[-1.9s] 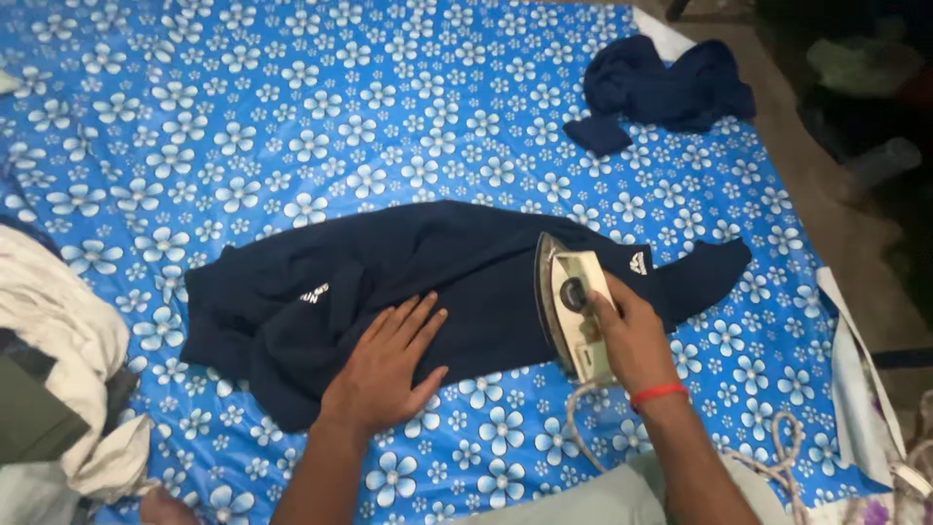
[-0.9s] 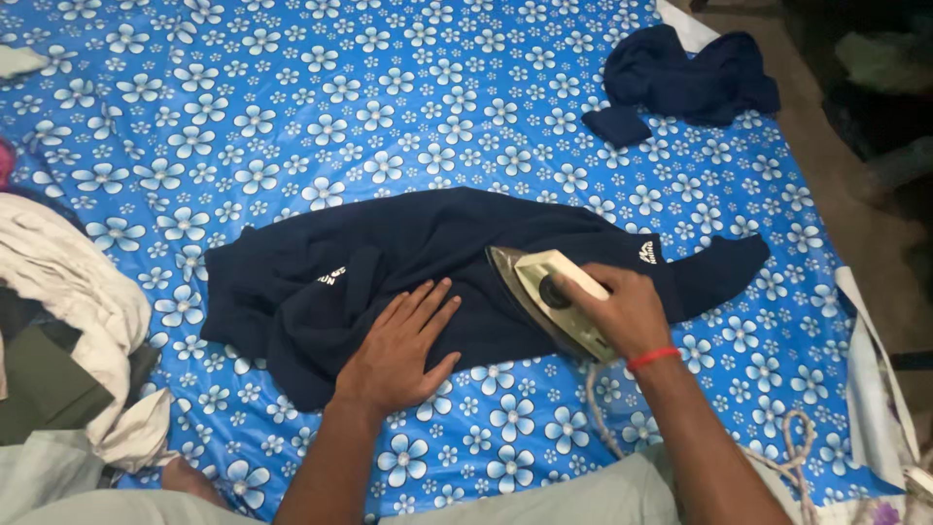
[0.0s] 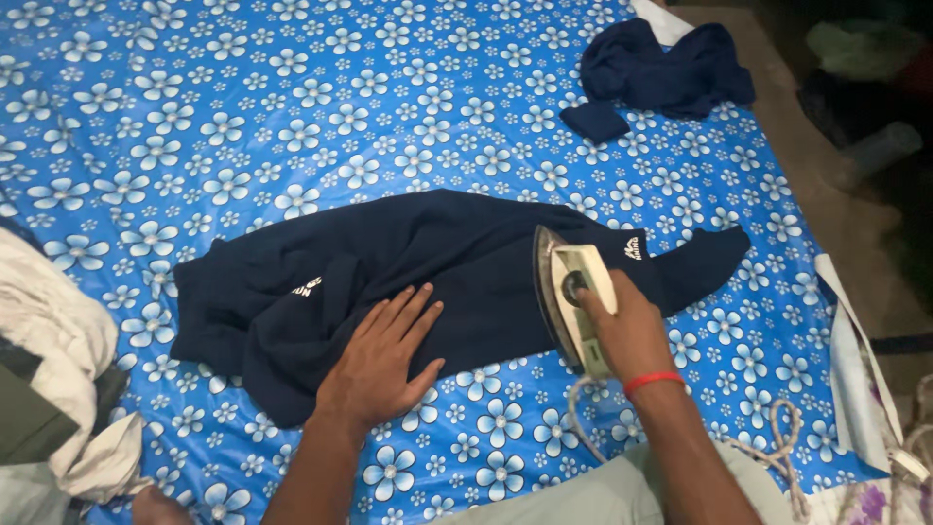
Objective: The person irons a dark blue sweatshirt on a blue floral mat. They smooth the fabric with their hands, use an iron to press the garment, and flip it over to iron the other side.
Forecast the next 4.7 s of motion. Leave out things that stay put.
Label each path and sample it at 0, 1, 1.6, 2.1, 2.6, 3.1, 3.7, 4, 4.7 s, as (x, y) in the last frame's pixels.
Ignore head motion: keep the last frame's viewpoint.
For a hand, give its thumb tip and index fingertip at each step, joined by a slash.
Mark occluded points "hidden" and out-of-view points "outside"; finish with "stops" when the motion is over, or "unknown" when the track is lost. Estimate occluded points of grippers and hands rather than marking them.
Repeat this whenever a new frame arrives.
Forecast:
cream electric iron: (574, 302) (563, 296) (549, 315) (537, 318) (552, 327) (552, 327) (537, 323) (548, 309) (569, 293)
right hand: (582, 287)/(592, 284) (577, 299)/(593, 286) (576, 328)/(579, 303) (544, 324)/(559, 317) (761, 256)/(773, 247) (725, 269)/(686, 280) (542, 332)/(551, 299) (555, 314)/(572, 290) (566, 298)/(590, 282)

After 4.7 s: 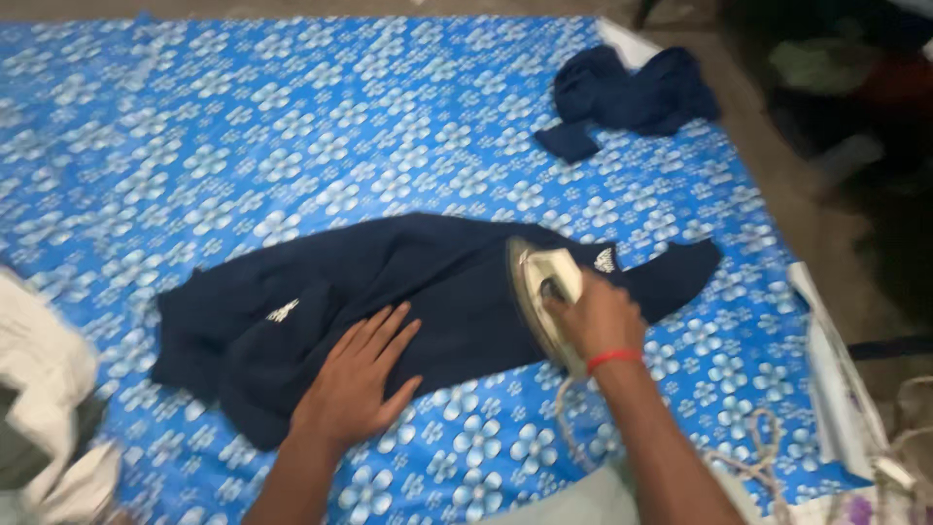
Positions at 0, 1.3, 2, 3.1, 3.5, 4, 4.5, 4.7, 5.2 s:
cream electric iron: (548, 300) (529, 327) (529, 325) (533, 317) (527, 322) (548, 308) (557, 295) stops
left hand: (417, 382)/(416, 321) (424, 382)/(421, 322) (425, 380)/(421, 321) (410, 414)/(440, 361) (415, 389)/(420, 379) (424, 404)/(422, 390) stops
right hand: (545, 305)/(568, 288) (543, 337)/(548, 303) (555, 341)/(539, 297) (538, 325)/(550, 294) (531, 330)/(551, 296) (539, 313)/(573, 291) (548, 297)/(584, 285) stops

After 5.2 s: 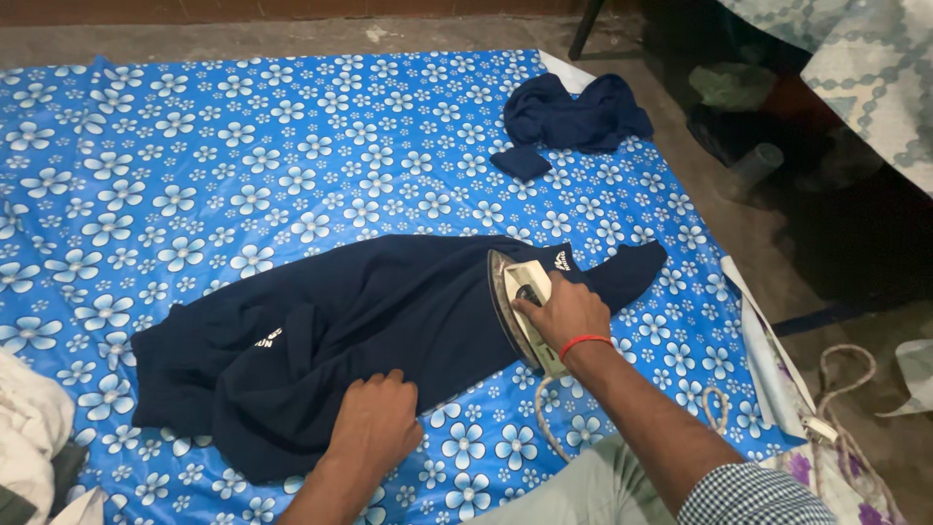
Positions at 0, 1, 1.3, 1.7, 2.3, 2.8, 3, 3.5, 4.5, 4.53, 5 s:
cream electric iron: (526, 306) (524, 309) (523, 308) (524, 312) (507, 320) (501, 303) (509, 319) (516, 308) (504, 311) (503, 305) (504, 293)
left hand: (404, 420)/(401, 410) (402, 421)/(398, 409) (401, 422)/(399, 411) (402, 425)/(400, 410) (463, 361)/(451, 310) (447, 386)/(434, 326) (444, 387)/(433, 328) (445, 390)/(435, 331) (432, 409)/(428, 344) stops
right hand: (514, 305)/(549, 295) (517, 312)/(551, 296) (516, 311)/(551, 297) (516, 312)/(551, 296) (506, 327)/(534, 299) (496, 309)/(526, 285) (502, 321)/(534, 300) (508, 309)/(540, 291) (498, 311)/(529, 297) (497, 304)/(528, 291) (496, 294)/(527, 283)

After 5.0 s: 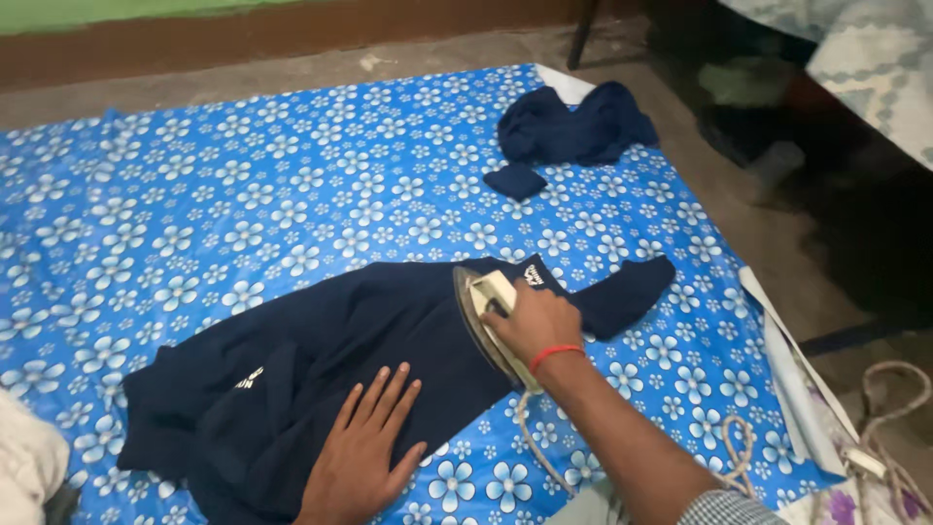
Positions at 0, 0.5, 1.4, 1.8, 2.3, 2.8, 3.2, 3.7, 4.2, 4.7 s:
cream electric iron: (493, 319) (482, 326) (460, 356) (451, 357) (442, 334) (445, 360) (440, 357) (439, 342) (436, 334) (433, 332)
right hand: (484, 322)/(517, 308) (474, 327)/(508, 307) (453, 358)/(483, 334) (440, 359)/(472, 337) (434, 337)/(469, 315) (437, 355)/(474, 332) (433, 352)/(468, 326) (430, 343)/(468, 319) (428, 336)/(465, 313) (426, 333)/(464, 313)

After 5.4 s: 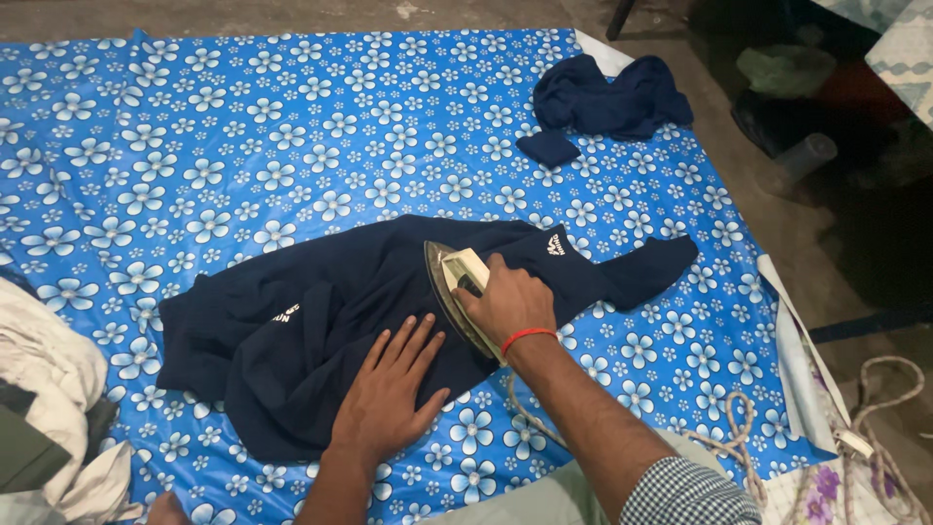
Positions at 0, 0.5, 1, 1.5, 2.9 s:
cream electric iron: (464, 292) (465, 294) (465, 302) (467, 304) (622, 306)
right hand: (456, 293)/(493, 275) (455, 292)/(492, 273) (446, 296)/(486, 276) (452, 301)/(492, 282) (618, 298)/(641, 298)

